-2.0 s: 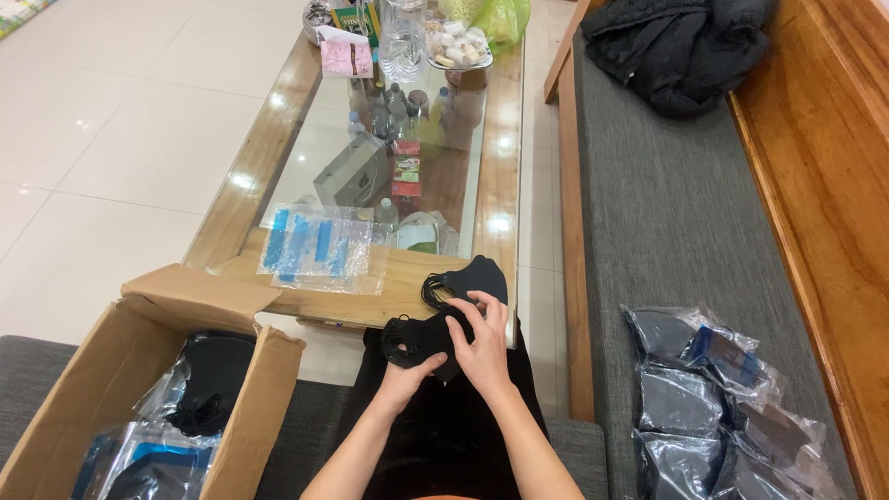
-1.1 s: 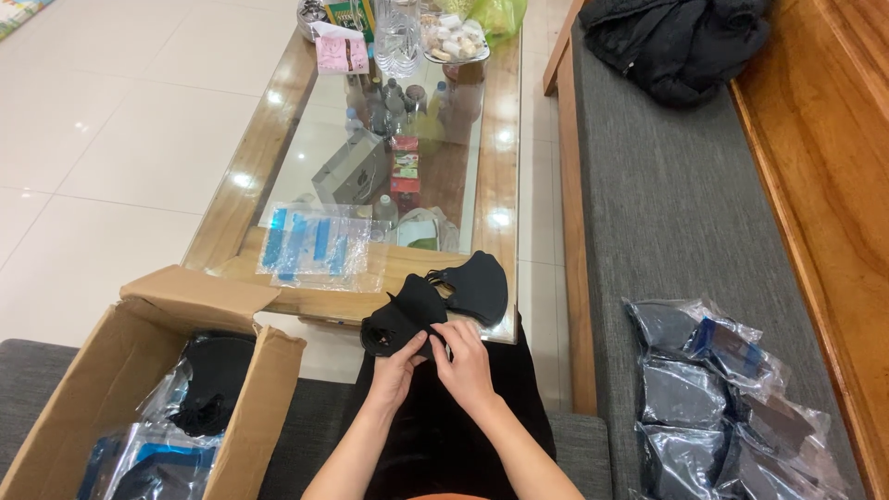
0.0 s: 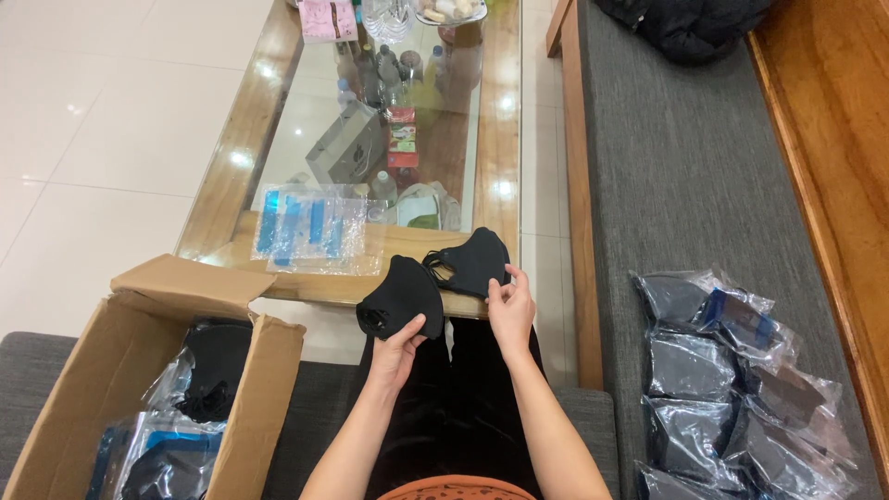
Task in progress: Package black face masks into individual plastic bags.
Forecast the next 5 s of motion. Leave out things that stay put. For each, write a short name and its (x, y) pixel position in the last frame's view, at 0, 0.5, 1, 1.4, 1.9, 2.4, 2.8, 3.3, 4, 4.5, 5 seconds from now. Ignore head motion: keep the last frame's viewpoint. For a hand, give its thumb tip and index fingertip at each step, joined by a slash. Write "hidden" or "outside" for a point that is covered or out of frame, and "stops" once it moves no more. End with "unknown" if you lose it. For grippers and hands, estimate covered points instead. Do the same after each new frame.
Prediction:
stack of black face masks: (403, 300) (408, 302) (413, 311) (418, 323) (403, 312) (404, 308) (399, 299) (408, 305) (415, 313) (419, 324) (400, 311)
black face mask: hidden hidden hidden hidden (429, 290) (423, 288) (474, 261) stops
left hand: (422, 319)/(404, 297) (429, 321)/(411, 300) (440, 323)/(424, 307) (451, 327)/(438, 318) (436, 317)/(421, 307) (434, 322)/(416, 303) (418, 314)/(401, 296) (432, 320)/(414, 301) (443, 324)/(429, 312) (447, 327)/(438, 314) (428, 320)/(419, 309)
right hand: (496, 281)/(506, 269) (472, 289)/(486, 269) (442, 310)/(456, 271) (455, 298)/(453, 289) (440, 315)/(440, 304) (451, 304)/(450, 296) (494, 286)/(494, 283) (495, 288)/(508, 270) (445, 312)/(460, 277) (457, 302)/(453, 299) (436, 322)/(437, 310)

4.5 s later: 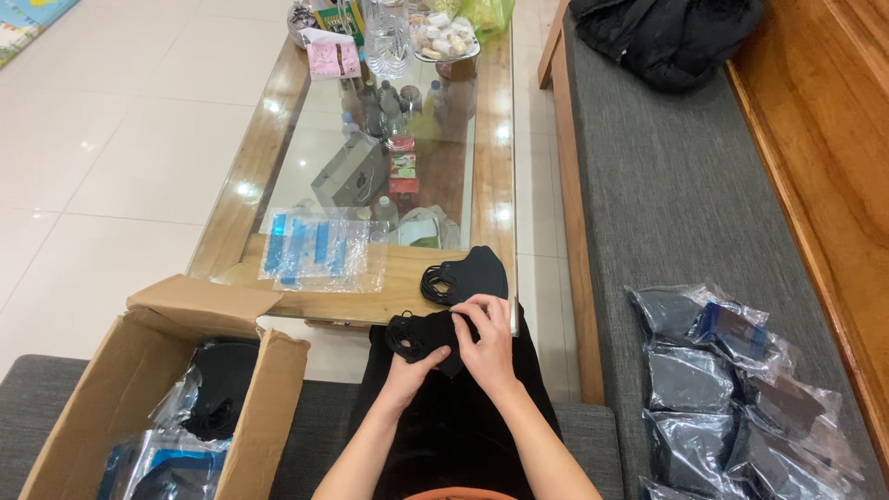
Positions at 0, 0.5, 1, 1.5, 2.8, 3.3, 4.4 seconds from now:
stack of black face masks: (421, 336) (403, 325) (408, 328) (401, 315) (416, 325) (421, 336) (405, 326)
black face mask: hidden (427, 303) (429, 306) (473, 277) stops
left hand: (448, 339)/(439, 327) (430, 334)/(421, 324) (438, 338)/(422, 320) (420, 332)/(407, 315) (444, 335)/(431, 323) (450, 340)/(443, 329) (439, 332)/(425, 323)
right hand: (457, 314)/(453, 311) (437, 334)/(438, 322) (453, 318)/(449, 312) (493, 299)/(499, 291) (445, 323)/(460, 286) (454, 314)/(451, 309) (450, 320)/(446, 314)

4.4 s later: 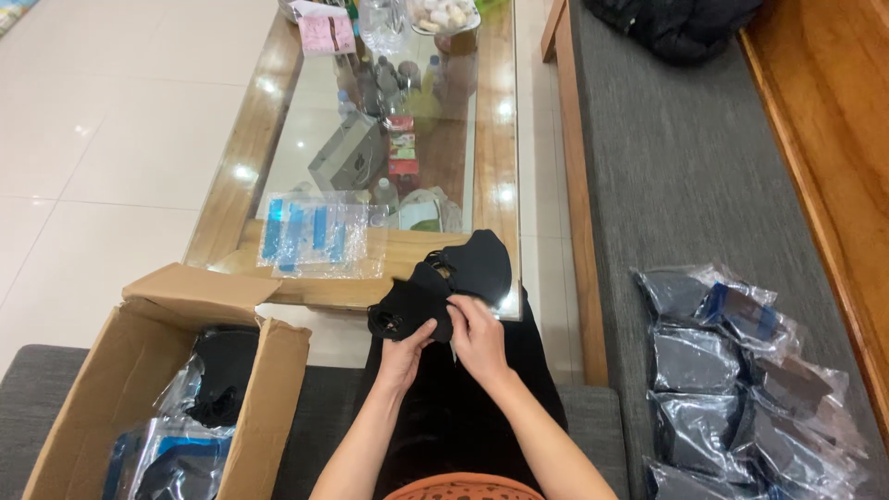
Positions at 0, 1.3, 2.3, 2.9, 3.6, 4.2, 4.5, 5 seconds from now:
stack of black face masks: (406, 312) (412, 305) (421, 323) (405, 311) (403, 304) (403, 303) (405, 304) (416, 307)
black face mask: (429, 289) (482, 259) (482, 259) (482, 259) (482, 259) hidden hidden hidden
black face mask: hidden hidden hidden (427, 288) (452, 263) (472, 260) stops
left hand: (441, 318)/(426, 310) (438, 316)/(420, 307) (451, 325)/(442, 311) (432, 320)/(418, 304) (425, 317)/(410, 305) (422, 320)/(406, 301) (424, 320)/(406, 301) (441, 321)/(425, 303)
right hand: (452, 307)/(447, 300) (449, 302)/(468, 274) (453, 302)/(448, 296) (441, 317)/(441, 311) (482, 283)/(480, 277) (494, 281)/(500, 270) (497, 280)/(502, 269) (469, 292)/(480, 277)

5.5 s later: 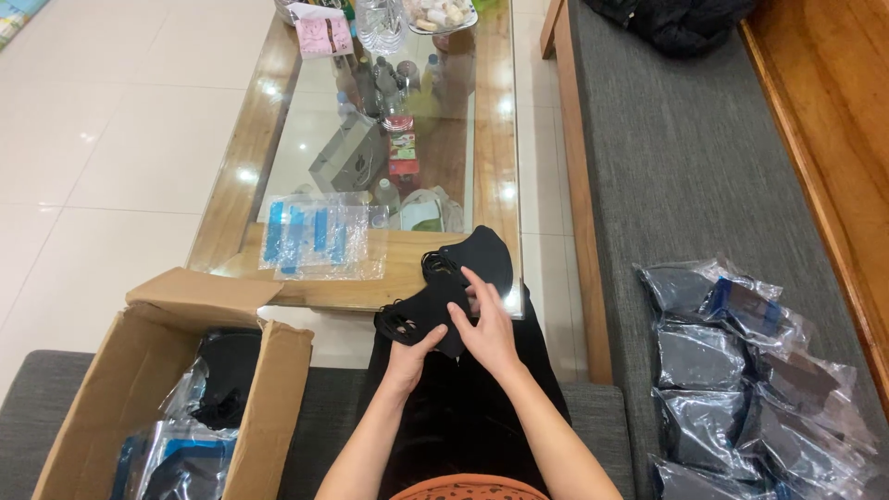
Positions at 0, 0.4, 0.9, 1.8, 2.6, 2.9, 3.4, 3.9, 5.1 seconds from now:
stack of black face masks: (421, 311) (426, 322) (408, 312) (401, 307) (411, 310) (416, 310) (425, 320) (424, 325) (404, 312)
black face mask: hidden hidden (430, 291) (473, 263) stops
left hand: (452, 321)/(437, 310) (457, 325)/(449, 316) (437, 315)/(428, 307) (422, 322)/(409, 306) (437, 320)/(418, 303) (445, 321)/(430, 306) (457, 332)/(446, 312) (456, 329)/(449, 308) (433, 313)/(423, 309)
right hand: (452, 310)/(462, 273) (461, 299)/(456, 282) (440, 317)/(441, 306) (496, 282)/(502, 276) (494, 282)/(507, 265) (463, 293)/(472, 274) (452, 303)/(452, 273) (456, 301)/(452, 291) (441, 320)/(441, 312)

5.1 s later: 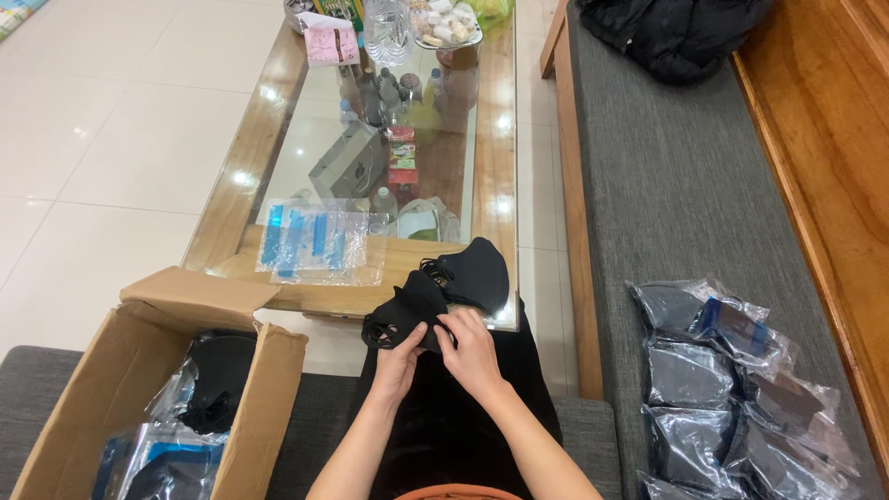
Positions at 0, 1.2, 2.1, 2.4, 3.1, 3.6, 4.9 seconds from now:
stack of black face masks: (400, 318) (402, 313) (414, 314) (415, 320) (421, 332) (411, 321) (401, 313)
black face mask: (422, 296) (468, 272) (475, 271) (475, 271) (475, 271) (475, 271) hidden
black face mask: hidden hidden hidden hidden hidden (426, 309) (469, 270)
left hand: (429, 320)/(418, 316) (427, 331)/(411, 308) (439, 326)/(428, 315) (443, 328)/(435, 318) (455, 338)/(448, 325) (441, 325)/(430, 319) (424, 333)/(406, 326)
right hand: (437, 327)/(437, 319) (492, 288)/(499, 280) (446, 319)/(453, 291) (444, 317)/(453, 283) (456, 310)/(454, 307) (443, 321)/(446, 308) (493, 289)/(499, 281)

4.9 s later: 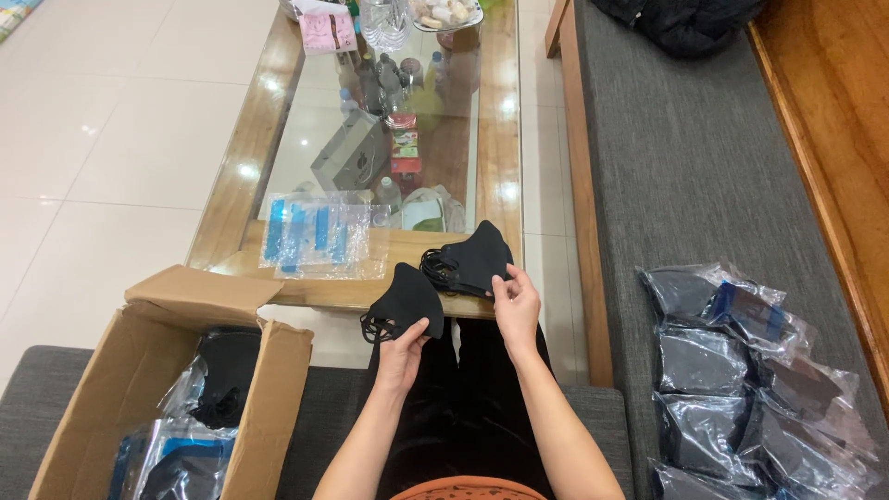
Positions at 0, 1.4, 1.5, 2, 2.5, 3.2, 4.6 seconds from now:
stack of black face masks: (406, 304) (418, 313) (418, 313) (427, 325) (415, 321) (421, 306) (408, 282)
black face mask: hidden hidden hidden hidden (430, 308) (435, 290) (475, 249)
left hand: (429, 323)/(410, 317) (442, 314)/(435, 305) (447, 315)/(441, 307) (458, 327)/(452, 312) (447, 319)/(441, 312) (445, 330)/(442, 316) (422, 293)/(414, 282)
right hand: (498, 278)/(504, 270) (449, 311)/(459, 280) (449, 307)/(461, 274) (460, 301)/(455, 290) (448, 318)/(452, 304) (454, 320)/(457, 308) (495, 273)/(510, 246)

